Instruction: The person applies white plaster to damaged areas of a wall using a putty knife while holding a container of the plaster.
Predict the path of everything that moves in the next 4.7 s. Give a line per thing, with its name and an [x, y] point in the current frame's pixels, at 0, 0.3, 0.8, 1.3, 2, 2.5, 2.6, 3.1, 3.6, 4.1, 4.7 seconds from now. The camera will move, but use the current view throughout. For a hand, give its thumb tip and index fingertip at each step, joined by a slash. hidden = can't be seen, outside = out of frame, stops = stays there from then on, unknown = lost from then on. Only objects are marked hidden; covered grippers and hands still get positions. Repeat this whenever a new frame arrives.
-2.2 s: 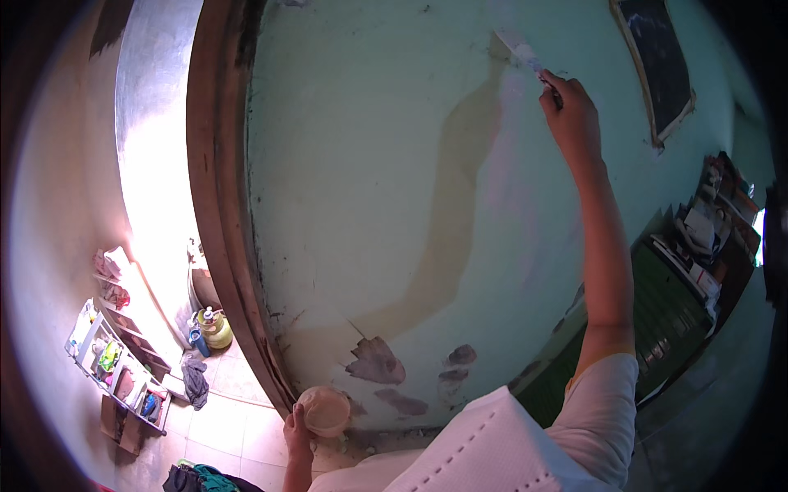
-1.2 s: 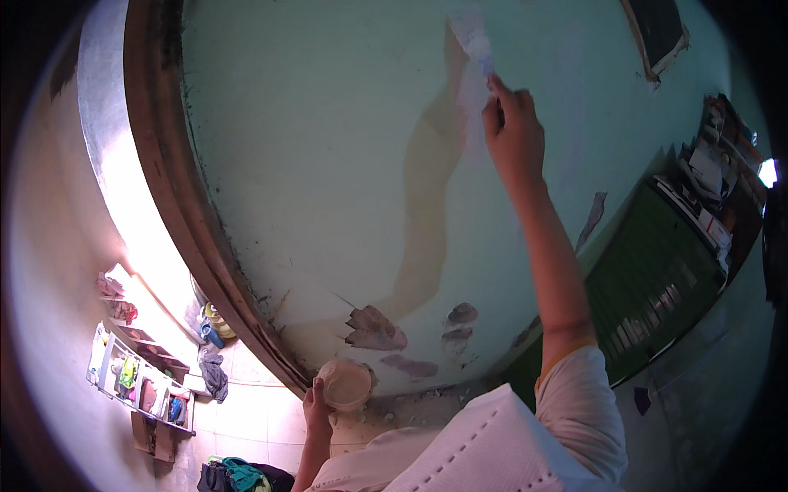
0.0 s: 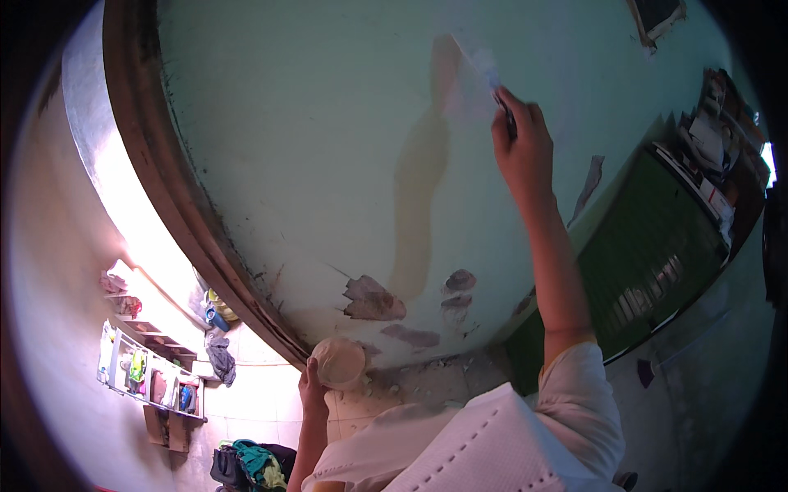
putty knife with dark patterned handle: [491, 81] [485, 129] [496, 65] [444, 126] [458, 146] [456, 171] [470, 174] [497, 180] [451, 222] [419, 238] [400, 227]
round plastic plaster container: [337, 364] [353, 362] [346, 357] [335, 362] [343, 358] [348, 355] [349, 357] [353, 353] [352, 353] [350, 362] [322, 370]
left hand: [311, 361]/[319, 360] [323, 360]/[334, 361] [320, 356]/[329, 354] [310, 361]/[319, 360] [315, 358]/[324, 357] [320, 356]/[329, 354] [324, 356]/[333, 353] [326, 350]/[336, 348] [325, 350]/[335, 351] [320, 358]/[332, 361] [295, 366]/[307, 368]
right hand: [501, 115]/[503, 93] [495, 166]/[495, 142] [505, 101]/[507, 81] [458, 160]/[454, 135] [471, 184]/[467, 160] [468, 208]/[466, 187] [479, 201]/[481, 181] [502, 205]/[506, 190] [459, 253]/[460, 233] [420, 264]/[423, 248] [388, 253]/[402, 235]

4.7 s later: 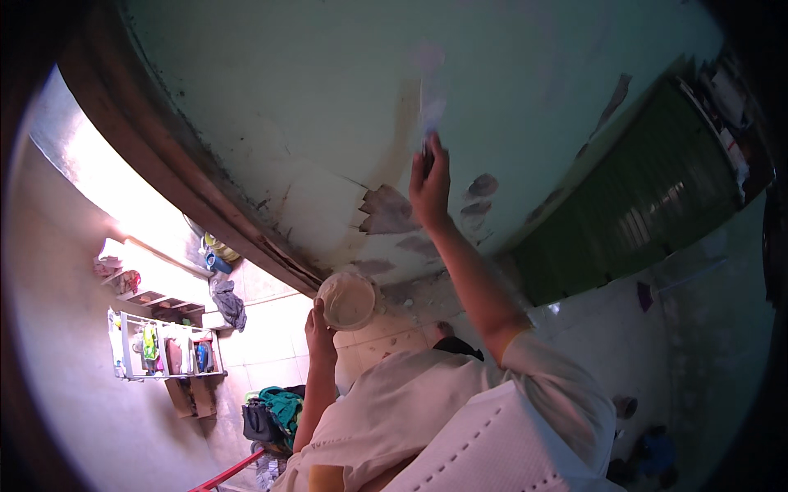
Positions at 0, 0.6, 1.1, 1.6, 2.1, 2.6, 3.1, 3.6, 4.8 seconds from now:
putty knife with dark patterned handle: [430, 125] [446, 98] [430, 86] [505, 129] [517, 161] [562, 118] [592, 102] [562, 120] [503, 141]
round plastic plaster container: [346, 300] [344, 298] [346, 295] [346, 298] [366, 289] [389, 281] [421, 267] [437, 259] [415, 269]
left hand: [317, 302]/[328, 300] [314, 298]/[325, 296] [317, 295]/[327, 292] [319, 298]/[329, 293] [337, 289]/[346, 285] [364, 280]/[367, 278] [401, 264]/[398, 265] [418, 256]/[414, 257] [392, 263]/[393, 264]
right hand: [418, 156]/[433, 134] [434, 132]/[448, 109] [416, 130]/[430, 104] [489, 153]/[508, 140] [515, 183]/[524, 173] [582, 130]/[579, 118] [611, 113]/[609, 103] [584, 118]/[582, 119] [487, 162]/[507, 149]

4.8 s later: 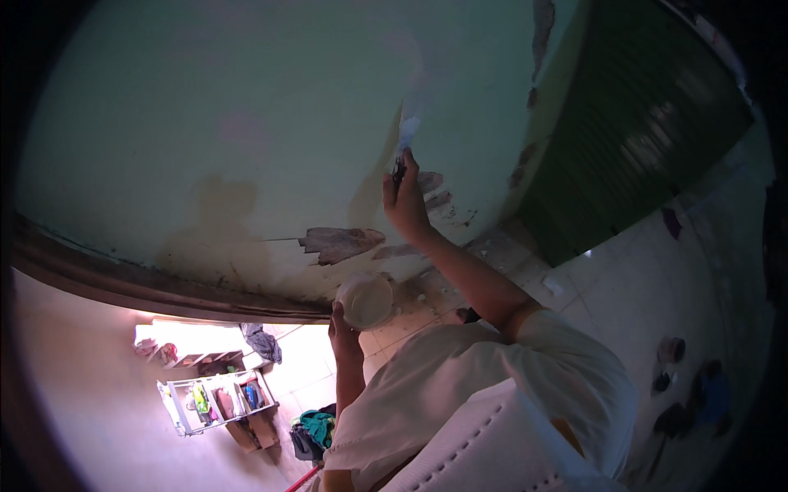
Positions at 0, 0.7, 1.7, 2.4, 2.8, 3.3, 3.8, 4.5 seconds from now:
putty knife with dark patterned handle: [405, 140] [421, 105] [427, 232] [454, 325] [501, 295] [632, 89] hidden hidden
round plastic plaster container: [364, 300] [348, 320] [360, 299] [421, 319] [457, 308] [592, 129] outside outside
left hand: [334, 305]/[346, 299] [320, 322]/[331, 314] [333, 303]/[343, 296] [393, 310]/[403, 318] [423, 293]/[434, 299] [566, 88]/[558, 101] unknown
right hand: [394, 172]/[414, 147] [399, 142]/[421, 120] [447, 251]/[448, 234] [455, 330]/[464, 307] [575, 326]/[566, 307] [622, 352]/[613, 349] [652, 331]/[644, 331] [682, 258]/[676, 258]

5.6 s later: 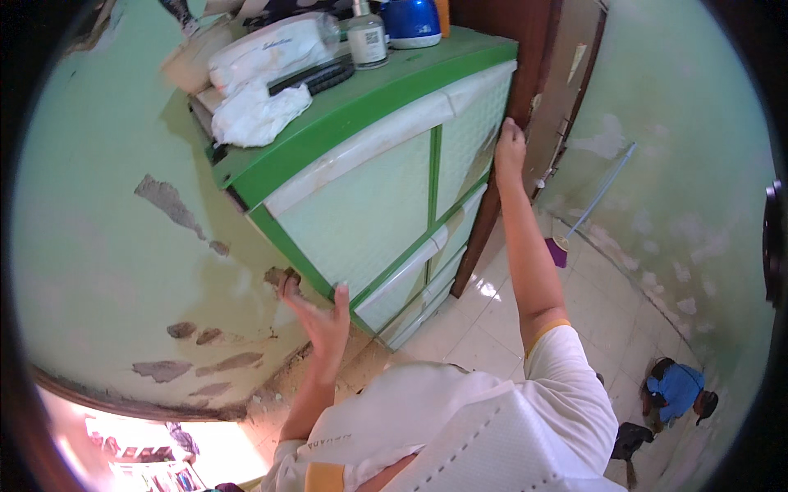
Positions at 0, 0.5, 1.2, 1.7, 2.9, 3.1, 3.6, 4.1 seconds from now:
green plastic cabinet: [382, 197] [387, 197] [380, 193] [378, 198] [374, 236] [343, 236] [332, 236] [332, 236]
left hand: [340, 289]/[295, 275] [349, 277]/[301, 270] [356, 278]/[303, 265] [340, 286]/[293, 271] [302, 306]/[265, 286] [302, 306]/[265, 286] [293, 309]/[256, 287] [294, 308]/[255, 288]
right hand: [511, 121]/[508, 121] [515, 109]/[506, 117] [520, 103]/[504, 109] [525, 109]/[515, 112] [558, 149]/[542, 153] [585, 109]/[559, 126] outside outside

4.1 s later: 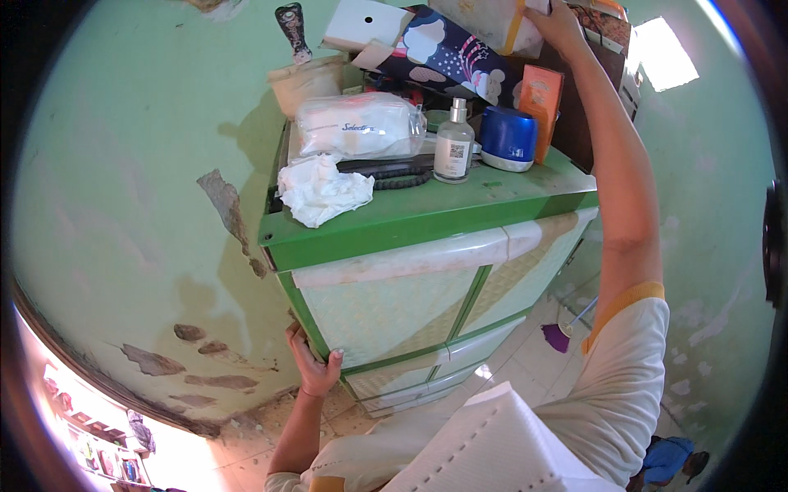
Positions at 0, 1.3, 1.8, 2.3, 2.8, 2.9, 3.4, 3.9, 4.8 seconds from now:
green plastic cabinet: [419, 295] [419, 295] [419, 295] [419, 295] [419, 295] [419, 295] [425, 299] [431, 298] [444, 326]
clear pouch with yellow trim: [495, 22] [442, 1] outside outside outside outside hidden hidden hidden
left hand: [339, 351]/[299, 323] [347, 345]/[314, 324] [349, 346]/[312, 322] [352, 346]/[313, 323] [351, 347]/[314, 327] [352, 347]/[317, 330] [318, 356]/[310, 344] [306, 362]/[305, 350] [311, 372]/[304, 357]
right hand: [525, 10]/outside [475, 0]/outside outside [449, 1]/outside [632, 125]/[626, 114] [628, 202]/[621, 194] [553, 280]/[544, 273] [535, 289]/[524, 281] [538, 279]/[523, 272]

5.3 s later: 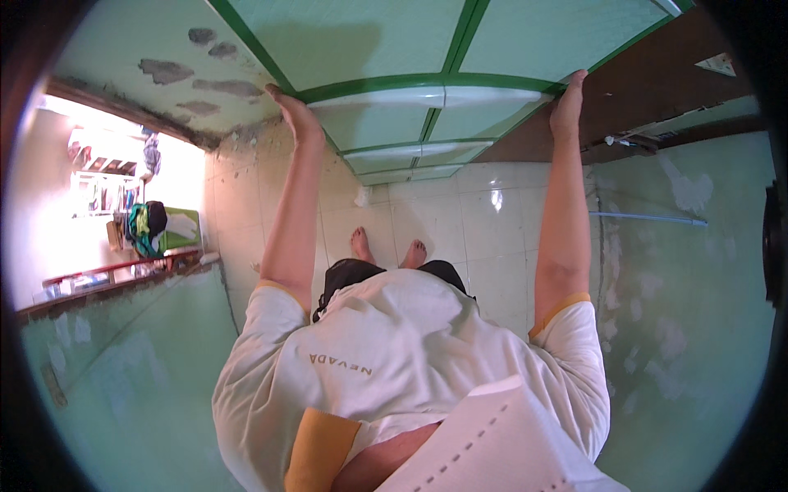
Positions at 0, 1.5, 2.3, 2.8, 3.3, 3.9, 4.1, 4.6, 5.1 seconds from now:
green plastic cabinet: [443, 76] [430, 134] [406, 138] [363, 97] [362, 99] [423, 72] [452, 66] [465, 83] [468, 91]
left hand: [269, 88]/[278, 80] [257, 92]/[278, 85] [283, 82]/[297, 78] [293, 90]/[312, 103] [284, 87]/[301, 96] [257, 77]/[285, 73] [264, 82]/[287, 78] [267, 116]/[290, 102] [279, 155]/[292, 137]
right hand: [585, 73]/[571, 68] [613, 132]/[603, 114] [622, 132]/[612, 116] [634, 137]/[618, 114] [621, 153]/[611, 133] [602, 171]/[595, 161] [605, 169]/[598, 157] [609, 162]/[597, 148] [617, 154]/[601, 138]

